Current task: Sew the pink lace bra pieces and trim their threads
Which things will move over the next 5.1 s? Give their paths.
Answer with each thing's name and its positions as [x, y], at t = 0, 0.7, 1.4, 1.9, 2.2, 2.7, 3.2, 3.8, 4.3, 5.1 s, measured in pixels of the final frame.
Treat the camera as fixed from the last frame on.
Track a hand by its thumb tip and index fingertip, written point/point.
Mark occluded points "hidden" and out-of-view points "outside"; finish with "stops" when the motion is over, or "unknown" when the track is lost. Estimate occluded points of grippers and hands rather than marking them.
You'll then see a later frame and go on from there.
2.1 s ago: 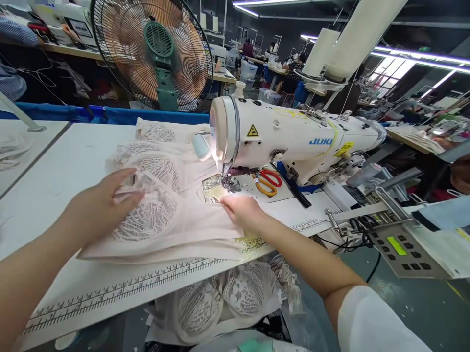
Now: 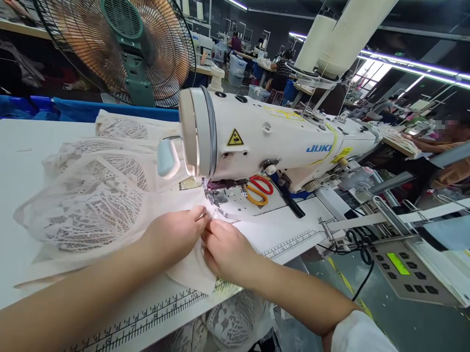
pink lace bra: [107, 210] [113, 208] [110, 210] [105, 198] [110, 206] [36, 348] [110, 264] [121, 244] [124, 229] [122, 216]
left hand: [195, 221]/[201, 222] [193, 224]/[202, 223] [193, 221]/[202, 218] [189, 203]/[193, 204] [140, 228]/[155, 212] unknown
right hand: [205, 248]/[200, 238] [208, 255]/[202, 248] [210, 255]/[202, 249] [192, 280]/[200, 259] [213, 270]/[209, 276] [229, 225]/[224, 228] [190, 250]/[199, 232] [180, 266]/[186, 228] [199, 272]/[200, 238] [208, 260]/[207, 240]

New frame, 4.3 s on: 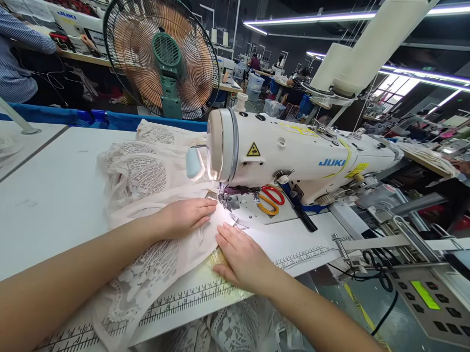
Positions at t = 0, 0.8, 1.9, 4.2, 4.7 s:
pink lace bra: [154, 220] [153, 212] [147, 208] [144, 152] [144, 152]
pink lace bra: hidden hidden hidden outside [202, 317]
left hand: [209, 216]/[217, 210] [207, 216]/[216, 209] [208, 236]/[218, 233] outside/[202, 347] unknown
right hand: [210, 271]/[213, 238] [219, 260]/[219, 241] [212, 252]/[215, 232] outside [236, 268]/[232, 258]

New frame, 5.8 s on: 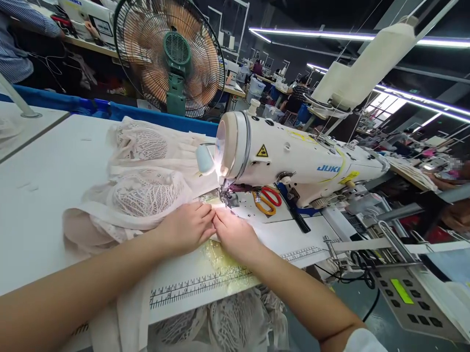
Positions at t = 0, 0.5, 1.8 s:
pink lace bra: [136, 210] [141, 210] [145, 201]
left hand: [214, 228]/[212, 219] [218, 217]/[217, 205] [212, 223]/[217, 219]
right hand: [216, 229]/[211, 220] [235, 248]/[227, 237] [221, 244]/[216, 233]

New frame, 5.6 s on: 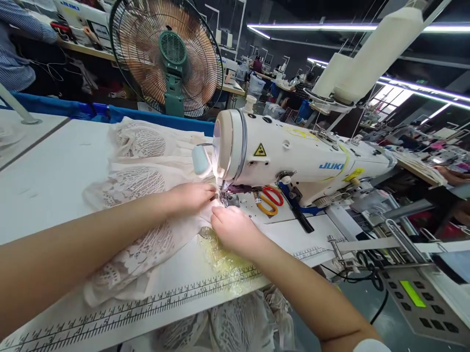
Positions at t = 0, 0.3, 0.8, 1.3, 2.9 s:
pink lace bra: [143, 225] [145, 223] [139, 213] [139, 210] [146, 206]
right hand: [219, 225]/[214, 224] [219, 221]/[213, 218] [224, 240]/[218, 230] [225, 237]/[221, 226] [224, 235]/[222, 225]

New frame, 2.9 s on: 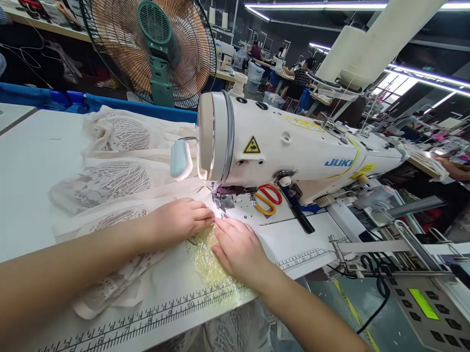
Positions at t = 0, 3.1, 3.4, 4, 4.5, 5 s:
pink lace bra: [121, 213] [113, 155] stops
pink lace bra: hidden [93, 259] [107, 242] [101, 237] [100, 231] [106, 225]
left hand: [206, 224]/[214, 227] [77, 250]/[113, 229] [199, 241]/[203, 237] [203, 234]/[199, 221] [206, 231]/[204, 213] [209, 225]/[205, 209]
right hand: [214, 244]/[212, 231] [207, 222]/[203, 227] [210, 229]/[211, 231] [217, 270]/[208, 256] [216, 269]/[209, 256] [216, 266]/[209, 249]

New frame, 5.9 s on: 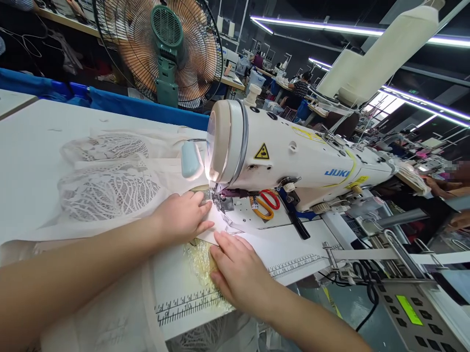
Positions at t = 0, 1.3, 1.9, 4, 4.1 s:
pink lace bra: [107, 217] [121, 207] [123, 210] [89, 285] [100, 315]
left hand: [209, 220]/[208, 205] [202, 223]/[208, 221] [191, 223]/[206, 224] [69, 211]/[107, 206] [80, 207]/[114, 224]
right hand: [213, 273]/[208, 250] [203, 258]/[205, 236] [225, 246]/[219, 243] [195, 349]/outside [220, 320]/[197, 337]

